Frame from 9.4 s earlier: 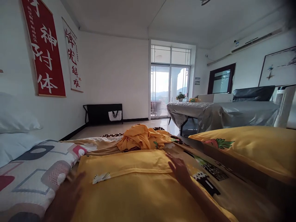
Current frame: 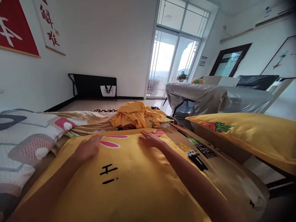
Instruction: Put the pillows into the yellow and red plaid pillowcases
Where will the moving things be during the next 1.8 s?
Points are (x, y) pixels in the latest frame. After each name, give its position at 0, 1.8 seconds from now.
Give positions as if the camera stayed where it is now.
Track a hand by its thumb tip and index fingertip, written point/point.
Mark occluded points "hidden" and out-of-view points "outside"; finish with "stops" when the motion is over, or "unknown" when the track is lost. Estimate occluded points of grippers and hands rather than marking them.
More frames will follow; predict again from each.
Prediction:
yellow pillow with rabbit print: (121, 179) (124, 167)
left hand: (97, 144)/(102, 137) (96, 135)/(97, 135)
right hand: (140, 139)/(139, 135) (152, 133)/(153, 129)

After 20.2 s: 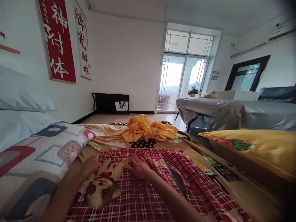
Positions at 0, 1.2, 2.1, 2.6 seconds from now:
red plaid pillowcase: (150, 188) (143, 185) (146, 194) (141, 191)
left hand: (99, 157)/(102, 157) (116, 156)/(119, 154) (108, 167)/(112, 162) (110, 164)/(112, 160)
right hand: (129, 168)/(129, 158) (121, 157)/(122, 153) (115, 169)/(116, 161) (146, 161)/(146, 157)

